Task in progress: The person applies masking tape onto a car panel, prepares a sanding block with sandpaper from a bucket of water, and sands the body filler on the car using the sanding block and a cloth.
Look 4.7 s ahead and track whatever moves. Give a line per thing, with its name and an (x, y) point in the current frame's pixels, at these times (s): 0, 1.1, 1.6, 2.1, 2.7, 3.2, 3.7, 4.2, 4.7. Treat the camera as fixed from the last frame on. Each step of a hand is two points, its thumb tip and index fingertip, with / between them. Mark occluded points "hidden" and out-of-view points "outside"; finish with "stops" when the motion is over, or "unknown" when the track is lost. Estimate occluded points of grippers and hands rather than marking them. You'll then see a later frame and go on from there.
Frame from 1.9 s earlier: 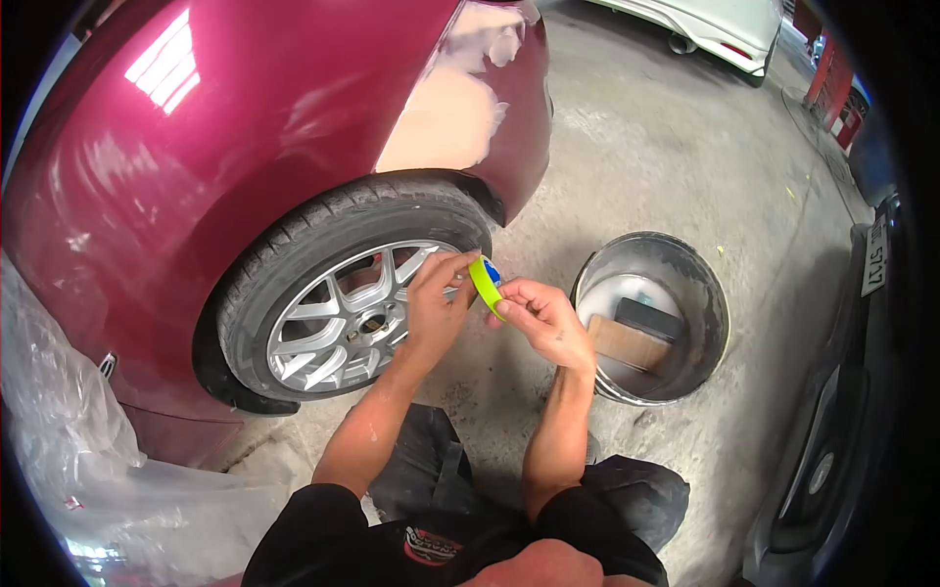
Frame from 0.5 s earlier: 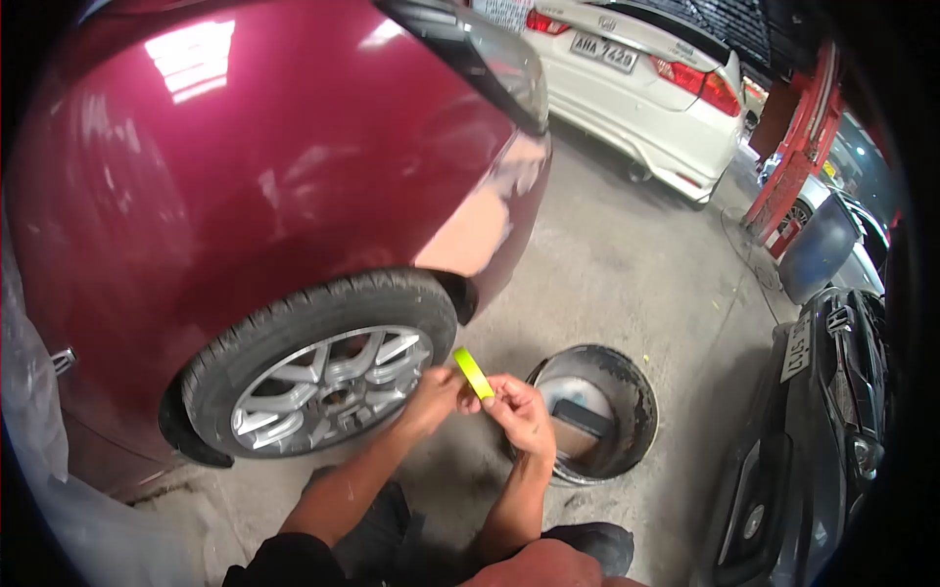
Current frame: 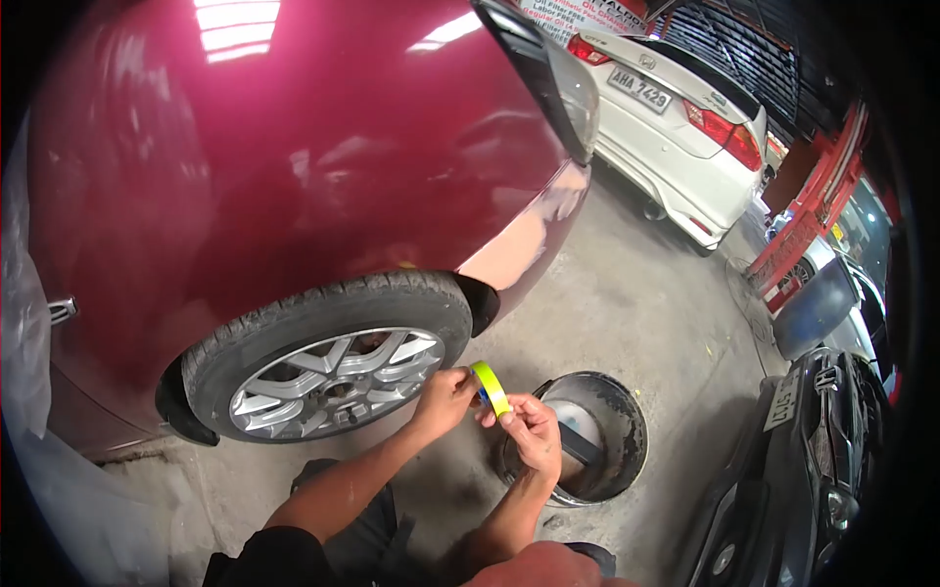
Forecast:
roll of yellow-green masking tape: (489, 389) (506, 395) (501, 401) (481, 581) (546, 498) (538, 443) (532, 428) (529, 416) (517, 409)
left hand: (479, 378)/(483, 385) (491, 391)/(503, 362) (492, 369)/(506, 372) (508, 396)/(513, 391) (528, 529)/(573, 472) (534, 461)/(554, 414) (535, 439)/(544, 398) (533, 421)/(540, 389) (525, 411)/(528, 381)
right hand: (499, 417)/(492, 401) (509, 423)/(504, 406) (518, 424)/(507, 412) outside (576, 517)/(531, 505) outside outside outside outside/(413, 572)

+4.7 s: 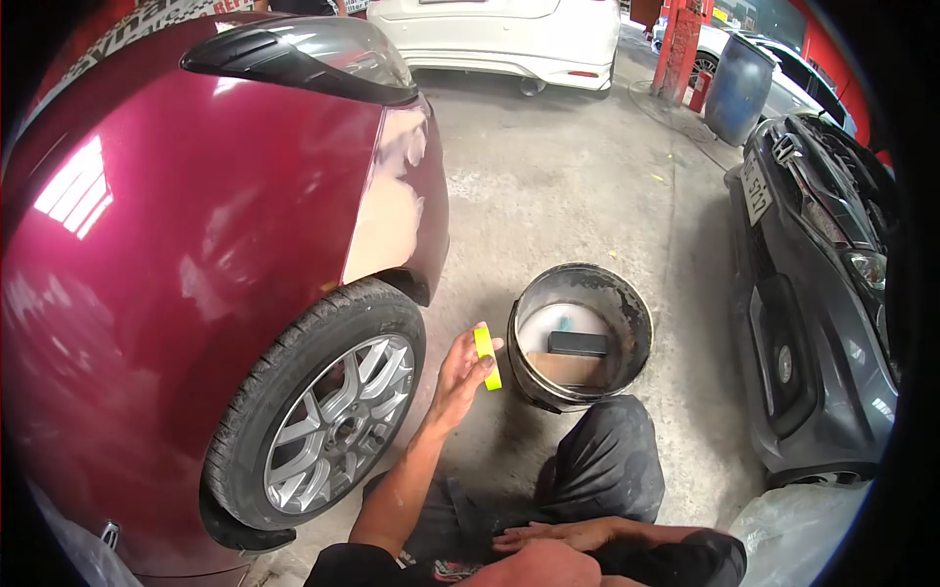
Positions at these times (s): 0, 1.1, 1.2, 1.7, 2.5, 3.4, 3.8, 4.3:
roll of yellow-green masking tape: (486, 358) (444, 342) (451, 328) (459, 354) (464, 344) (490, 264) (470, 310) (463, 321)
left hand: (491, 358)/(482, 325) (383, 332)/(453, 315) (392, 320)/(460, 307) (410, 345)/(470, 328) (422, 336)/(458, 333) (409, 498)/(360, 482) (433, 453)/(387, 423) (435, 306)/(428, 288)
right hand: (533, 555)/(495, 547) (473, 342)/(451, 313) (480, 321)/(457, 284) (517, 187)/(522, 194) (474, 256)/(456, 236) (522, 285)/(508, 284) (502, 324)/(492, 327) (507, 335)/(494, 336)

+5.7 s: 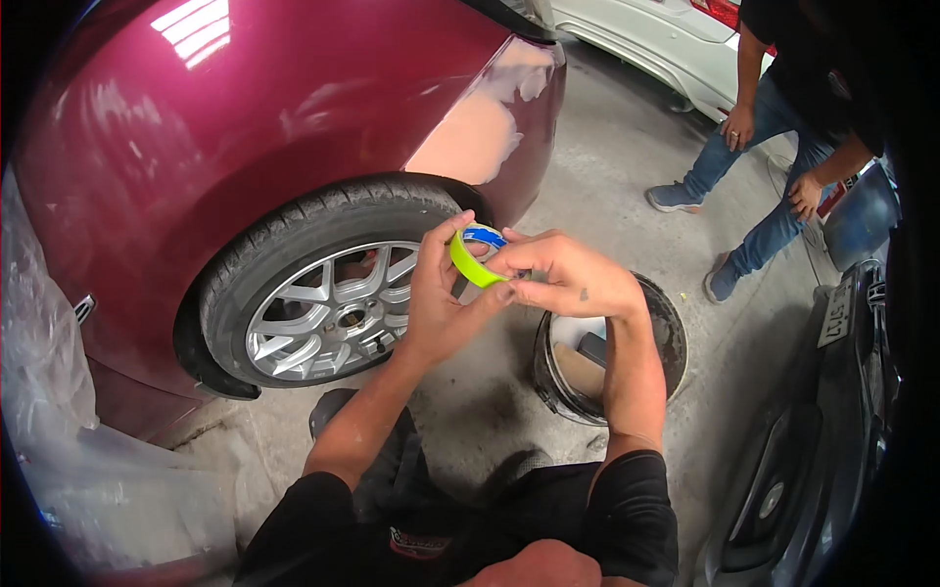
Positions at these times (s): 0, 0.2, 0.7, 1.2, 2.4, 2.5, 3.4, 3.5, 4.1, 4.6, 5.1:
roll of yellow-green masking tape: (480, 255) (475, 264) (512, 264) (471, 210) (493, 230) (492, 227) (488, 224) (490, 223) (491, 223) (501, 229) (501, 228)
left hand: (498, 279)/(472, 221) (474, 260)/(473, 236) (469, 269)/(476, 265) (479, 262)/(474, 250) (469, 263)/(451, 237) (470, 264)/(455, 240) (468, 261)/(460, 249) stops
right hand: (502, 291)/(491, 283) (497, 298)/(483, 293) (529, 277)/(504, 248) (470, 261)/(469, 239) (488, 279)/(496, 274) (489, 279)/(495, 274) (486, 274)/(491, 270) (484, 272)/(490, 268) (480, 269)/(488, 266) (487, 275)/(503, 273) (486, 273)/(498, 271)

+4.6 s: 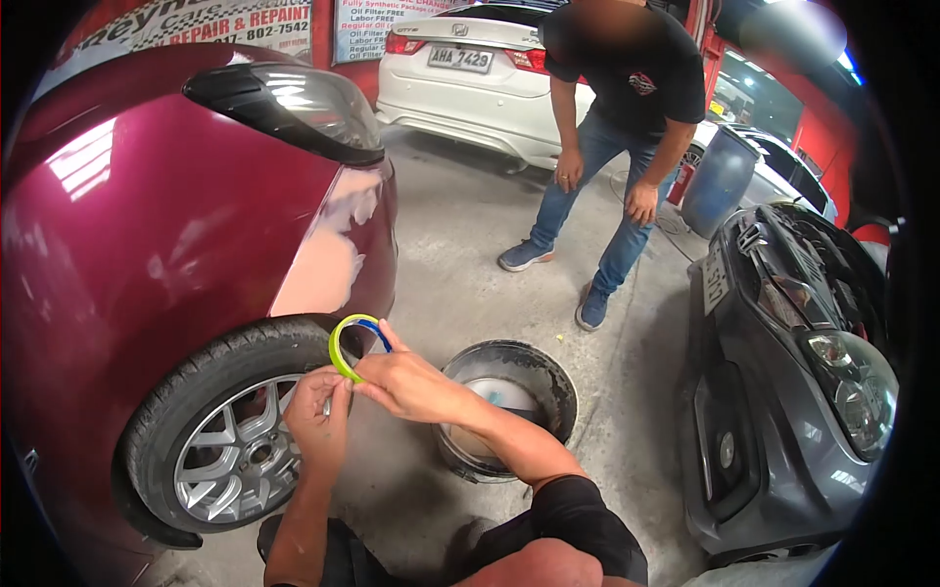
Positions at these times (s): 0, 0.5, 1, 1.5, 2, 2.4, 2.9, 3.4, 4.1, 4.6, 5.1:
roll of yellow-green masking tape: (360, 348) (360, 346) (356, 345) (358, 341) (351, 354) (356, 344) (346, 363) (325, 384) (278, 397) (232, 437) (248, 423)
left hand: (340, 384)/(335, 373) (338, 382)/(331, 370) (335, 381)/(330, 372) (338, 381)/(334, 369) (331, 382)/(324, 377) (340, 382)/(330, 371) (316, 376)/(312, 375) (281, 348)/(283, 358) (316, 163)/(307, 160) (334, 135)/(328, 129) (347, 157)/(342, 149)
right hand: (358, 390)/(372, 384) (357, 388)/(367, 384) (352, 386)/(355, 381) (355, 384)/(363, 379) (352, 396)/(362, 390) (357, 388)/(365, 381) (350, 407)/(360, 387) (327, 446)/(321, 415) (269, 413)/(270, 413) (231, 453)/(224, 461) (243, 434)/(236, 445)

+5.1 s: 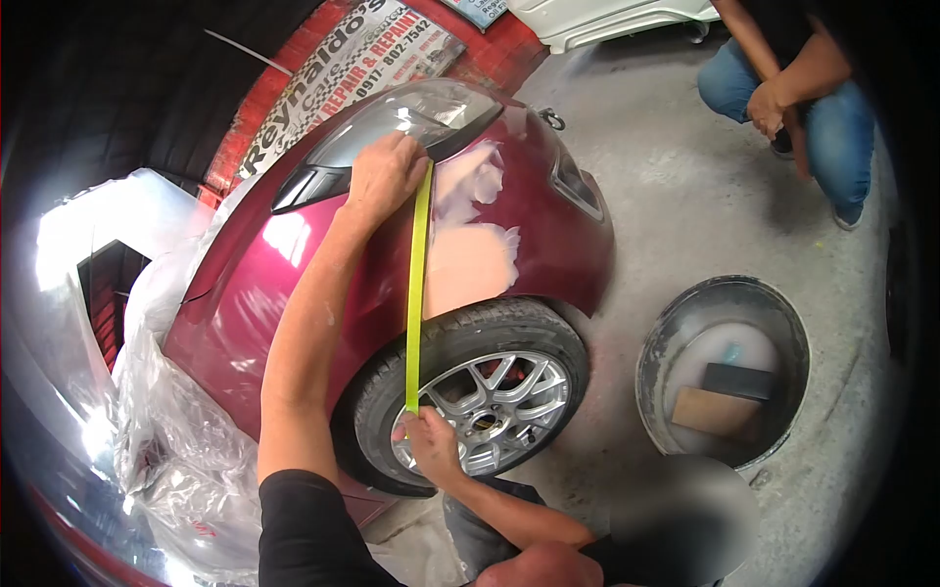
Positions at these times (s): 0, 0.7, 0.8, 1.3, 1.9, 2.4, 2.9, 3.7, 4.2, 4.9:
roll of yellow-green masking tape: (413, 408) (417, 400) (417, 400) (406, 406) (408, 402) (410, 408) (407, 404) (413, 395) (413, 391) (440, 380)
left hand: (423, 160)/(414, 157) (429, 162)/(418, 144) (429, 163)/(417, 143) (409, 194)/(433, 176) (400, 202)/(438, 171) (392, 251)/(433, 220) (390, 257)/(432, 227) (413, 282)/(427, 227) (410, 333)/(427, 255) (409, 324)/(432, 262)
right hand: (404, 417)/(402, 424) (411, 411)/(408, 419) (410, 411)/(407, 417) (396, 424)/(398, 427) (403, 413)/(402, 419) (403, 409)/(401, 411) (399, 418)/(409, 383) (404, 406)/(410, 371) (404, 403)/(411, 370) (404, 391)/(406, 372)

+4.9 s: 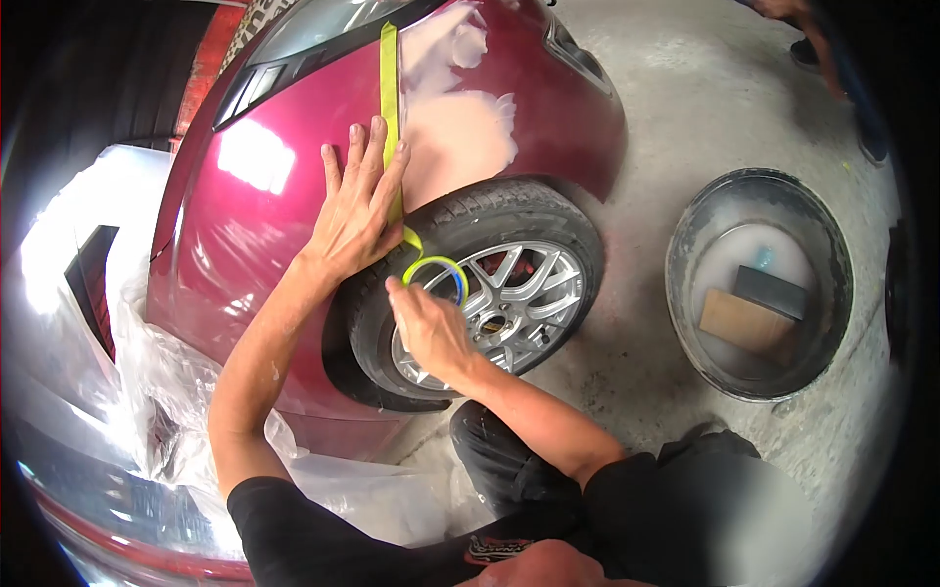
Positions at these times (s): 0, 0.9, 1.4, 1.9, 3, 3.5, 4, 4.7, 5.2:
roll of yellow-green masking tape: (435, 285) (395, 351) (405, 357) (399, 347) (405, 274) (392, 270) (400, 266) (396, 271) (412, 285)
left hand: (390, 222)/(406, 141) (417, 100)/(390, 39) (377, 189)/(386, 232) (367, 273)/(374, 268) (385, 31)/(373, 28) (389, 31)/(376, 26) (392, 22)/outside (373, 91)/(394, 52) (383, 39)/(373, 29)
right hand: (394, 304)/(393, 280) (370, 387)/(355, 366) (386, 402)/(361, 392) (390, 398)/(363, 384) (400, 291)/(408, 236) (385, 292)/(389, 237) (392, 286)/(398, 232) (388, 291)/(392, 241) (388, 305)/(391, 251)

